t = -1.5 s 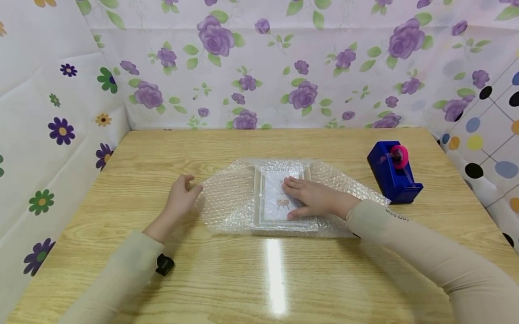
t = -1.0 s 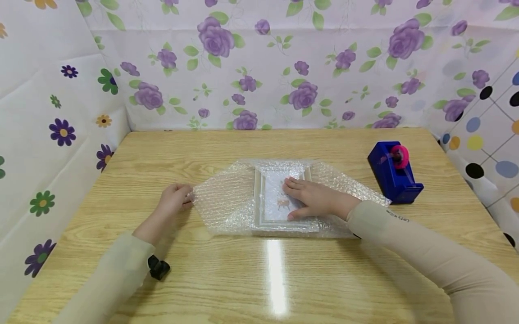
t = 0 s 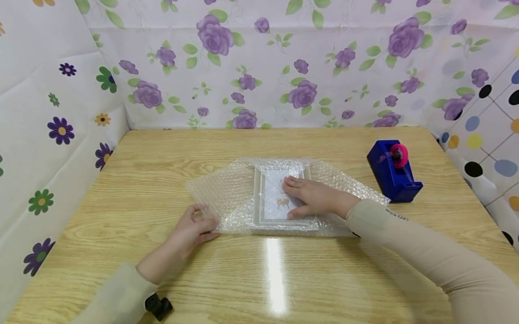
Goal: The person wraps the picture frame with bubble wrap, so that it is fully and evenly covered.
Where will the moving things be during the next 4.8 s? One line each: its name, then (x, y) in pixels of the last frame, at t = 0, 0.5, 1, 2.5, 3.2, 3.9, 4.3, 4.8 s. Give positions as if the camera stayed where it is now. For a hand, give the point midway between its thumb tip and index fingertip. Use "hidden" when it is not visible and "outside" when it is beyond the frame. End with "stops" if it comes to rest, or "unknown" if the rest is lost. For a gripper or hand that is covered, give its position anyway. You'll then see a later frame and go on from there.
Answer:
clear bubble wrap sheet: (281, 197) (282, 197) (283, 197) (288, 197) (292, 197) stops
left hand: (211, 212) (219, 210) (224, 205) (241, 201) (250, 198) (254, 204) stops

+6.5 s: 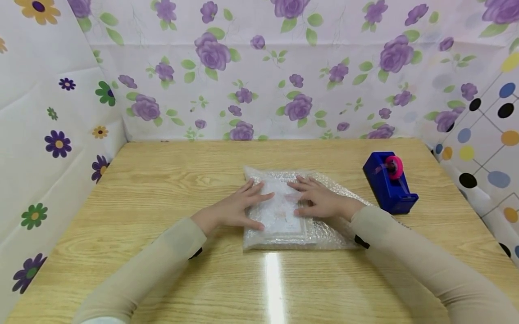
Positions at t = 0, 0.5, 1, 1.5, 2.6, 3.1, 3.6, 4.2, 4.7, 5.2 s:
right hand: (290, 208) (287, 197) (287, 199) (285, 197) (282, 204) unknown

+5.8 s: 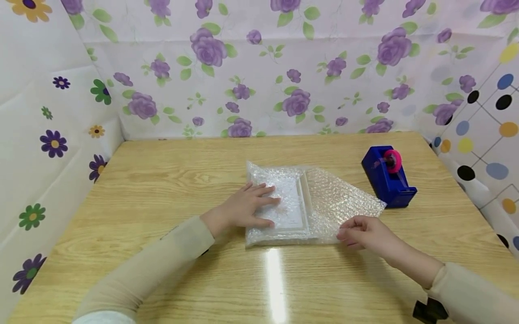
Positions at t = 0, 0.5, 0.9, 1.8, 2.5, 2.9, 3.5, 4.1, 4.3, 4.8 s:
clear bubble wrap sheet: (295, 206) (295, 205) (295, 205) (294, 205) (291, 204) (287, 204) (284, 205) stops
right hand: (335, 230) (338, 247) (332, 237) (324, 224) (318, 221) (314, 224) unknown

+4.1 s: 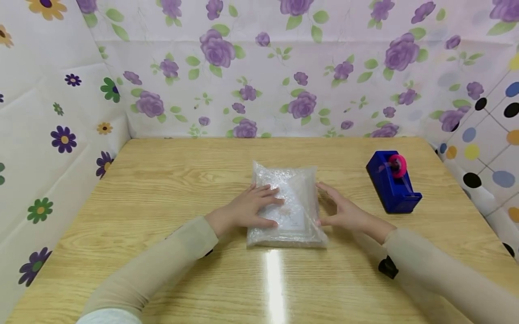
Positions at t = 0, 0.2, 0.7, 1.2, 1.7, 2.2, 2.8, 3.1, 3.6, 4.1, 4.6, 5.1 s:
right hand: (310, 202) (309, 199) (307, 194) (305, 195) (301, 198) (298, 201) (293, 200) (292, 200) (291, 200) (294, 218) (306, 240) (301, 242)

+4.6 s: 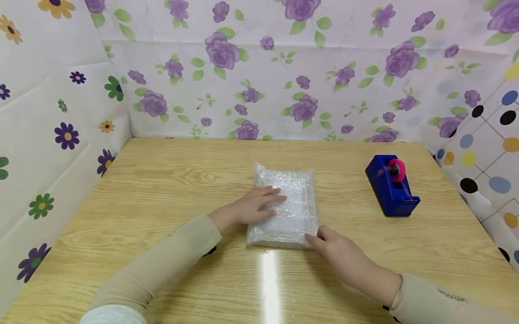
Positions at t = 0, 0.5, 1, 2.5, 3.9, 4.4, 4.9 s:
right hand: (307, 241) (302, 242) (289, 219) (283, 218) (284, 216) unknown

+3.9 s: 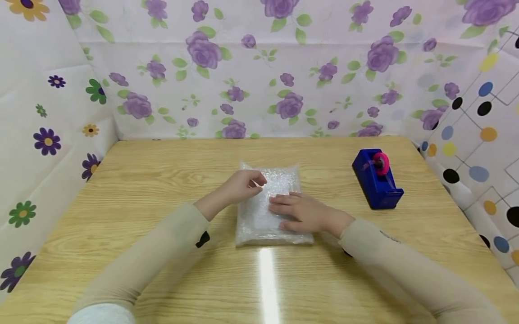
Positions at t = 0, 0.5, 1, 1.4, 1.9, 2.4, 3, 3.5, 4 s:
left hand: (262, 186) (259, 208) (265, 202) (270, 202) (271, 204) (267, 210) (271, 221) stops

